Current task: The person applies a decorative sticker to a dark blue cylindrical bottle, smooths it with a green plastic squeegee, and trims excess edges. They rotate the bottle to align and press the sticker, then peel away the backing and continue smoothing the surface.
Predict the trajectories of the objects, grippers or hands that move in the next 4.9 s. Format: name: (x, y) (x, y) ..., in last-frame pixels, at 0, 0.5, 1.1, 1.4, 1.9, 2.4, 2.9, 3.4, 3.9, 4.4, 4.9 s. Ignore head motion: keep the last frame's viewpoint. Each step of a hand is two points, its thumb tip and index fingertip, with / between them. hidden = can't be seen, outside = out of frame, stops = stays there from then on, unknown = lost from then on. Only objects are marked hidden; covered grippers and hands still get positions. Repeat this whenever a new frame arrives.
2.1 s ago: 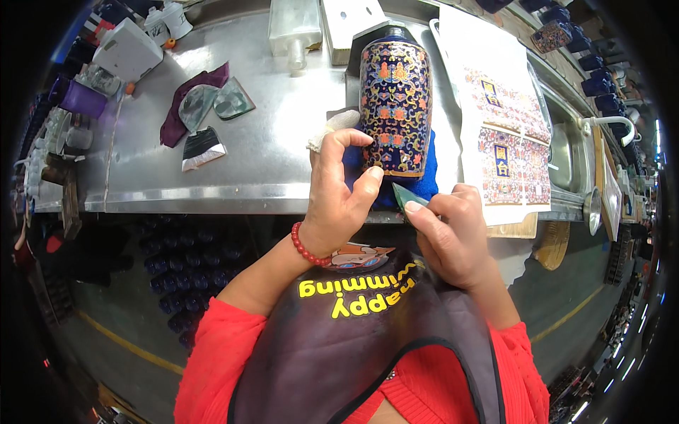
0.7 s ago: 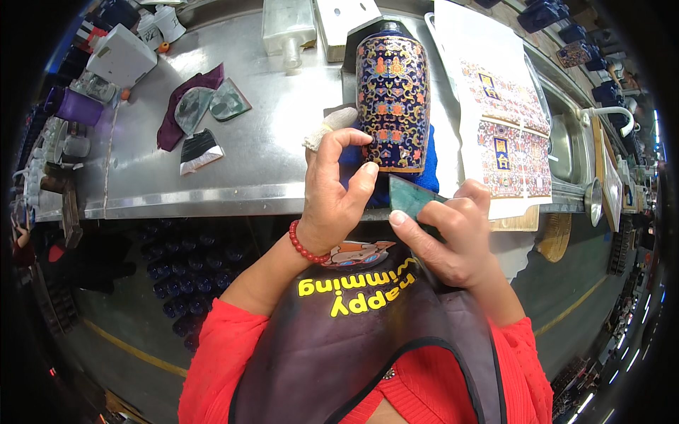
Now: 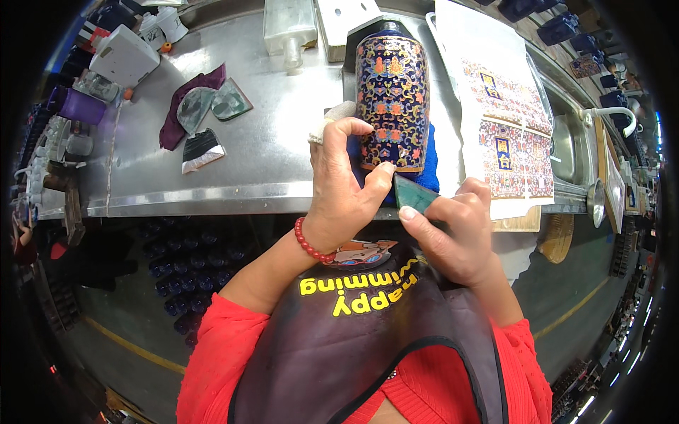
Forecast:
green plastic squeegee: (415, 195) (421, 192) (442, 141) (448, 134) (475, 166) (444, 173) (448, 163) (453, 179) (451, 174) (446, 186) hidden
left hand: (375, 165)/(363, 128) (379, 169)/(393, 149) (401, 161)/(407, 149) (385, 160)/(391, 149) (393, 153)/(411, 130) (392, 150)/(410, 128) (392, 148)/(413, 119) (388, 149)/(402, 117) (382, 151)/(392, 114) (392, 162)/(367, 103) (376, 197)/(385, 173)
right hand: (415, 233)/(403, 212) (425, 218)/(416, 199) (413, 172)/(421, 157) (423, 158)/(429, 154) (444, 173)/(466, 146) (433, 191)/(437, 179) (435, 180)/(442, 166) (447, 173)/(445, 157) (440, 170)/(440, 147) (427, 194)/(433, 172) (456, 180)/(449, 148)

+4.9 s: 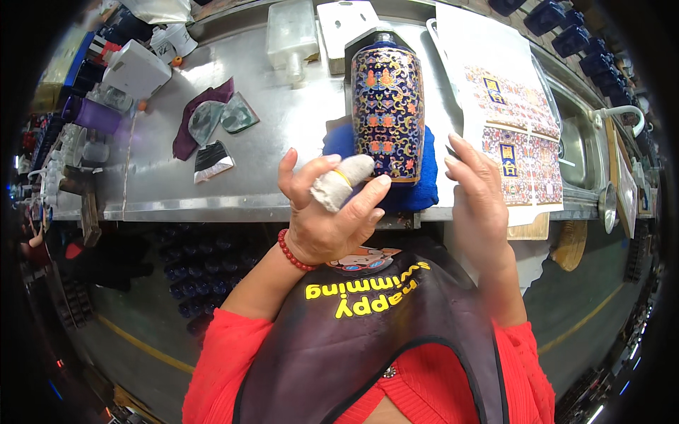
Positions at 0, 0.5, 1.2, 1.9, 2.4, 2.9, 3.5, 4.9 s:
green plastic squeegee: hidden hidden hidden (426, 170) (426, 170) (426, 170) (426, 170) (402, 109)
left hand: (374, 207)/(382, 183) (376, 200)/(381, 173) (370, 196)/(376, 174) (380, 208)/(369, 161) (381, 206)/(368, 156) (375, 213)/(372, 172) unknown
right hand: (456, 189)/(445, 158) (446, 194)/(420, 159) (435, 193)/(405, 165) (429, 196)/(396, 165) (412, 197)/(399, 149) (419, 208)/(402, 166) (421, 212)/(398, 182) (405, 118)/(398, 96)

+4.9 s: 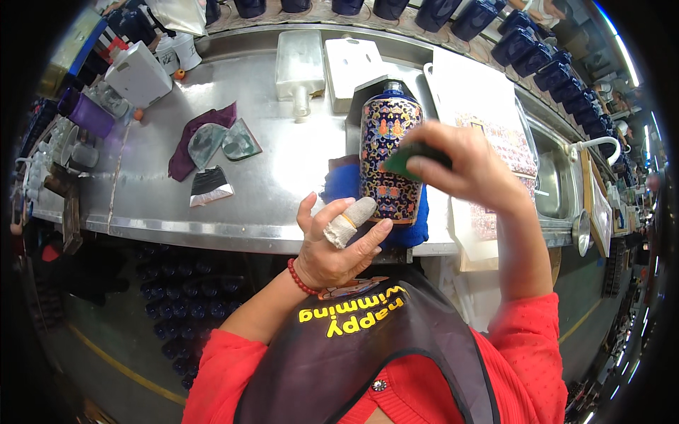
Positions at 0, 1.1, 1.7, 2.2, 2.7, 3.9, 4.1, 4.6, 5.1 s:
green plastic squeegee: (414, 160) (453, 143) (442, 126) (444, 123) (404, 176) (420, 211) (424, 232) (434, 232) (414, 217)
left hand: (370, 244)/(386, 223) (425, 193)/(401, 117) (416, 172)/(395, 115) (412, 163)/(386, 107) (391, 174)/(361, 111) (380, 257)/(383, 222) (378, 233)/(379, 186) (385, 227)/(356, 154) (388, 226)/(384, 161)
right hand: (410, 165)/(406, 145) (452, 136)/(452, 125) (440, 119)/(439, 107) (442, 117)/(443, 106) (412, 186)/(405, 174) (434, 228)/(424, 214) (431, 239)/(425, 225) (432, 238)/(434, 217) (417, 208)/(424, 186)

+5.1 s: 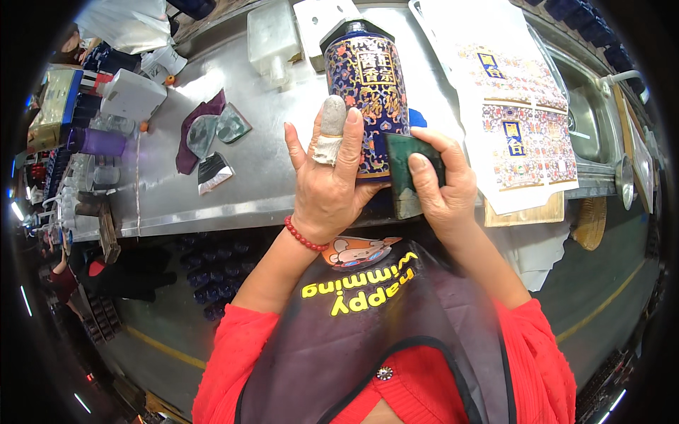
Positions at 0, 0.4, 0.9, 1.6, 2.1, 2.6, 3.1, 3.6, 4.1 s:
green plastic squeegee: (410, 167) (454, 154) hidden hidden (427, 175) hidden hidden hidden hidden
left hand: (388, 181)/(357, 110) (377, 184)/(366, 138) (363, 194)/(368, 166) (362, 172)/(381, 152) (361, 172)/(377, 146) (383, 179)/(361, 122) (356, 173)/(383, 157) (385, 215)/(364, 134) (404, 166)/(355, 62)
right hand: (412, 157)/(416, 129) (448, 154)/(450, 122) (431, 189)/(407, 163) (409, 175)/(401, 134) (416, 187)/(397, 165) (408, 181)/(414, 140) (405, 174)/(403, 136) (408, 178)/(405, 140) (408, 181)/(402, 143)

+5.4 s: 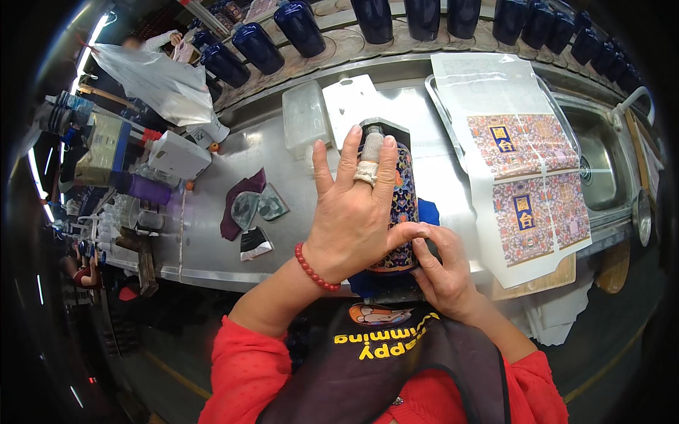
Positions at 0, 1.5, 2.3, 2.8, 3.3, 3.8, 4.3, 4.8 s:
left hand: (424, 230)/(383, 139) (370, 148)/(361, 133) (395, 261)/(372, 192) (398, 261)/(379, 194) (396, 275)/(378, 209) (396, 288)/(383, 228) (397, 296)/(388, 242) (397, 302)/(388, 249)
right hand: (420, 265)/(413, 234) (420, 266)/(412, 237) (406, 242)/(409, 189) (401, 221)/(398, 176) (401, 228)/(396, 182) (406, 246)/(404, 198) (407, 262)/(403, 217) (412, 282)/(402, 246)

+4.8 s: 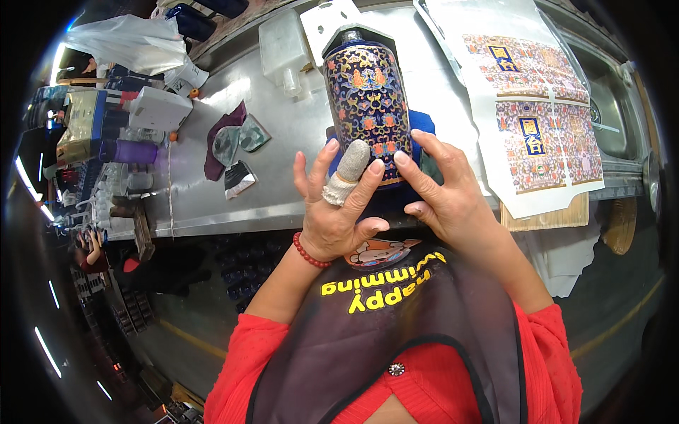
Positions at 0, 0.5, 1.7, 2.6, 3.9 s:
left hand: (391, 228)/(378, 166) (391, 228)/(378, 166) (378, 223)/(387, 162) (365, 168)/(362, 112) (385, 174)/(393, 115)
right hand: (409, 206)/(393, 159) (411, 215)/(395, 175) (409, 213)/(389, 184) stops

